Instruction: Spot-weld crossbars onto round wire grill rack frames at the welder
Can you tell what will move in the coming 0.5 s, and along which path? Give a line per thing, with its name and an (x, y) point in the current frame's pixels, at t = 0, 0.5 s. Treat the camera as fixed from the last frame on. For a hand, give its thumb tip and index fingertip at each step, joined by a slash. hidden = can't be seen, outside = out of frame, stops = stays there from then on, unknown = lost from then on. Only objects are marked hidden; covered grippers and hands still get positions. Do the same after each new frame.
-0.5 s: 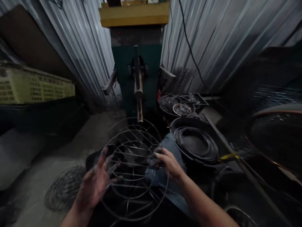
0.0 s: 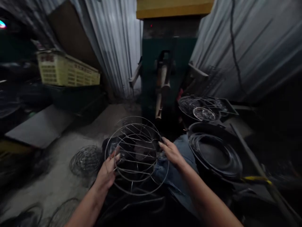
round wire grill rack: (136, 155) (114, 123)
left hand: (122, 155)/(119, 146) (87, 133)/(98, 134)
right hand: (159, 142)/(156, 139) (133, 116)/(134, 115)

